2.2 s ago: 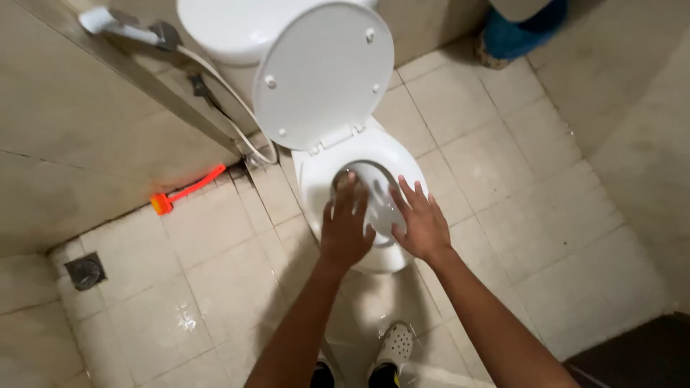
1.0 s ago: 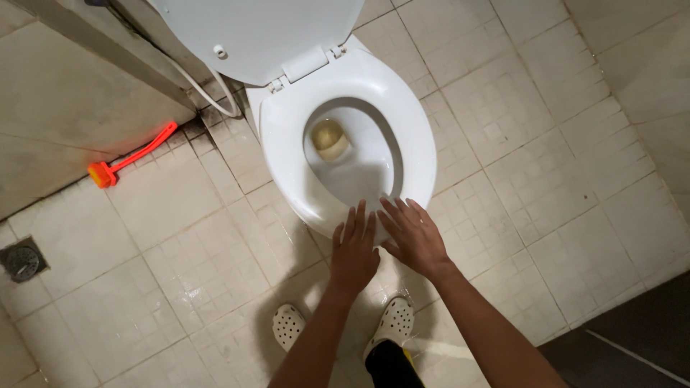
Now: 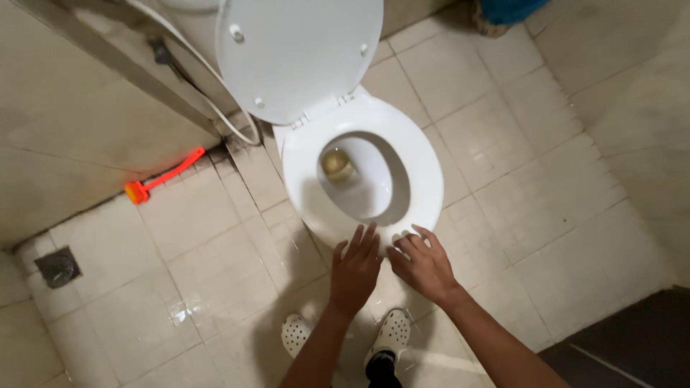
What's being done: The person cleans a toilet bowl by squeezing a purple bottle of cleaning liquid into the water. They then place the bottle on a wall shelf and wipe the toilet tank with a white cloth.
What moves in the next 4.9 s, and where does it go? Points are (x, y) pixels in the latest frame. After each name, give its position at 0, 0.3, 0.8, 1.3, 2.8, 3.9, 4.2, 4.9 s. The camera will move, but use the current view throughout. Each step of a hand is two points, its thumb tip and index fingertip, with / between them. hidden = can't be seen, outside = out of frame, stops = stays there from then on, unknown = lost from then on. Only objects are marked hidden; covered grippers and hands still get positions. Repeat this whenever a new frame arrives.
white toilet seat ring: (363, 172) (365, 166) (330, 103) (308, 48) (300, 22) (309, 55) stops
left hand: (379, 258)/(375, 237) (371, 249)/(377, 231) (318, 149)/(320, 136) (272, 49)/(266, 33) (191, 10)/outside unknown
right hand: (393, 257)/(389, 248) (393, 247)/(395, 237) (354, 142)/(351, 117) (303, 66)/outside outside unknown

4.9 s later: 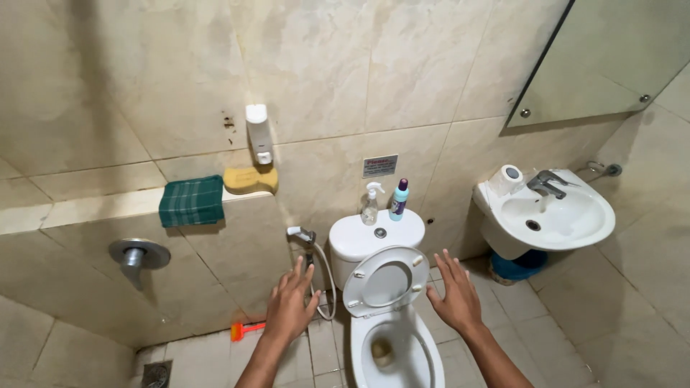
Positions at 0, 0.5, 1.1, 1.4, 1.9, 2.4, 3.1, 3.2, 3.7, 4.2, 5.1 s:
light blue cleaner bottle with purple label: (399, 203) (399, 203) (399, 203) (399, 203) (399, 203) (409, 201) (427, 212) (433, 215) (469, 270) (517, 325) (540, 347)
purple bottle cap: (403, 184) (403, 184) (403, 184) (403, 184) (403, 184) (414, 189) (431, 198) (434, 200) (472, 256) (527, 316) (557, 342)
left hand: (318, 295)/(310, 266) (340, 278)/(332, 250) (360, 245)/(356, 220) (378, 219)/(378, 196) (397, 192)/(403, 173) (405, 191)/(408, 178) (419, 207)/(428, 188) (426, 208)/(433, 190) (464, 263)/(479, 241) (524, 324)/(540, 312) (556, 352)/(566, 342)
right hand: (429, 289)/(438, 255) (443, 272)/(450, 240) (429, 246)/(437, 219) (417, 225)/(425, 203) (400, 203)/(414, 189) (403, 200)/(411, 186) (422, 212)/(429, 196) (426, 215)/(435, 199) (463, 274)/(475, 251) (513, 333)/(527, 308) (536, 358)/(555, 330)

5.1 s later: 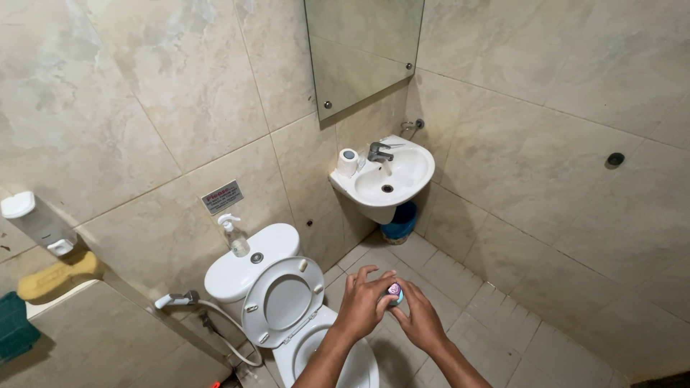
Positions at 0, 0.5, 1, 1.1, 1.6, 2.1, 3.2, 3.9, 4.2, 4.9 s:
light blue cleaner bottle with purple label: (396, 296) (389, 295) (396, 291) (399, 289) (398, 285) (407, 287) (456, 300) (434, 295) (398, 289) (308, 269)
purple bottle cap: (395, 289) (392, 287) (397, 281) (400, 279) (400, 275) (409, 277) (464, 288) (440, 281) (397, 270) (270, 270)
left hand: (392, 299)/(397, 286) (400, 296)/(384, 272) (401, 304)/(392, 275) (398, 302)/(389, 285) (396, 298)/(389, 284) (405, 295)/(399, 281) (465, 301)/(461, 281) (443, 294)/(434, 279) (402, 282)/(393, 268) (274, 277)/(266, 267)
right hand: (391, 309)/(396, 278) (389, 309)/(396, 279) (399, 305)/(402, 274) (398, 300)/(404, 273) (396, 295)/(404, 269) (405, 296)/(413, 271) (457, 311)/(468, 282) (433, 304)/(444, 278) (395, 297)/(403, 270) (296, 271)/(305, 251)

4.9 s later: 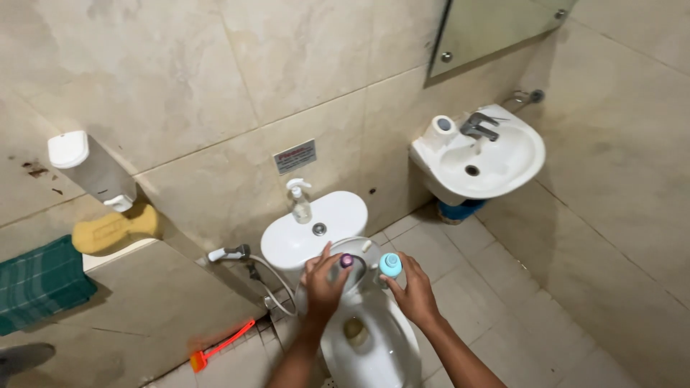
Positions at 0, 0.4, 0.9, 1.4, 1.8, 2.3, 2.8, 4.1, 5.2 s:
light blue cleaner bottle with purple label: (389, 268) (356, 245) (349, 237) (350, 241) (359, 258) (382, 282) (417, 308) (489, 386) (482, 379)
purple bottle cap: (346, 261) (304, 245) stops
left hand: (350, 272)/(342, 257) (307, 253)/(299, 240) (306, 248)/(283, 236) (308, 250)/(295, 236) (350, 264)/(337, 245) (388, 292)/(383, 273) (421, 319)/(417, 300) outside/(499, 362) outside/(487, 369)
right hand: (383, 277)/(396, 252) (349, 253)/(359, 229) (343, 244)/(353, 222) (343, 250)/(353, 226) (355, 267)/(363, 243) (378, 295)/(385, 266) (414, 324)/(422, 290) (469, 387)/(485, 352) outside/(496, 357)

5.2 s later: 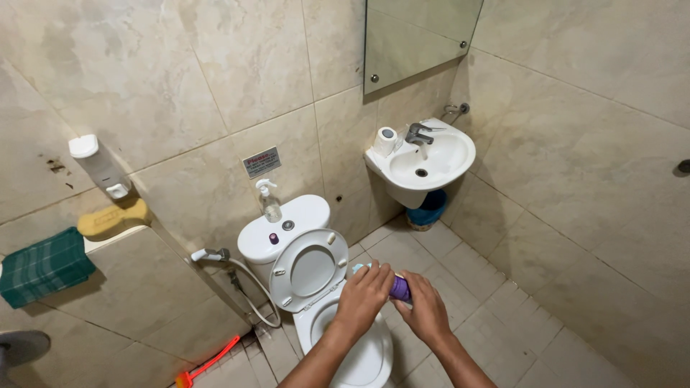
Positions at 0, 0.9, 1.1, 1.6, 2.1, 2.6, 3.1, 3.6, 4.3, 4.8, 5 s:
light blue cleaner bottle with purple label: (390, 285) (358, 283) (356, 283) (374, 277) (407, 262) (398, 270) (375, 279) (379, 273) (365, 301) (354, 299) (353, 301)
left hand: (378, 289)/(387, 270) (350, 292)/(358, 268) (348, 290)/(356, 268) (367, 284)/(375, 262) (405, 268)/(407, 248) (396, 275)/(399, 255) (371, 285)/(376, 265) (379, 278)/(379, 261) (365, 304)/(364, 292) (354, 305)/(352, 291) (352, 308)/(350, 292)
right hand: (395, 301)/(404, 271) (361, 301)/(369, 274) (359, 301)/(365, 270) (377, 294)/(381, 265) (413, 279)/(412, 249) (403, 285)/(403, 256) (380, 296)/(379, 267) (385, 286)/(382, 261) (372, 306)/(367, 294) (364, 302)/(356, 290) (362, 302)/(355, 291)

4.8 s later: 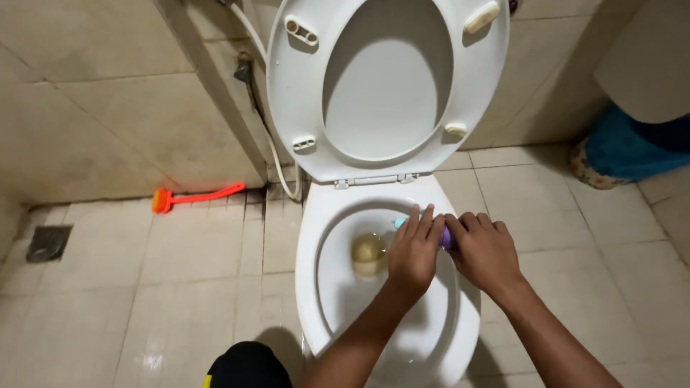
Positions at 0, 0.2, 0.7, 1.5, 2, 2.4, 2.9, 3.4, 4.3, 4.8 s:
light blue cleaner bottle with purple label: (434, 233) (428, 233) (426, 232) (420, 236) (392, 244) (370, 265) (364, 291) (373, 271) (426, 247) (462, 262)
left hand: (429, 243)/(440, 215) (419, 246)/(433, 213) (414, 249)/(428, 217) (415, 243)/(422, 223) (386, 252)/(390, 230) (362, 277)/(364, 248) (359, 305)/(357, 273) (368, 282)/(365, 251) (413, 260)/(418, 233) (448, 273)/(455, 244)
right hand: (452, 248)/(448, 218) (446, 246)/(444, 218) (442, 249)/(442, 225) (437, 251)/(436, 231) (406, 257)/(406, 235) (384, 279)/(377, 247) (383, 302)/(374, 276) (390, 282)/(381, 260) (442, 267)/(437, 247) (480, 281)/(476, 264)

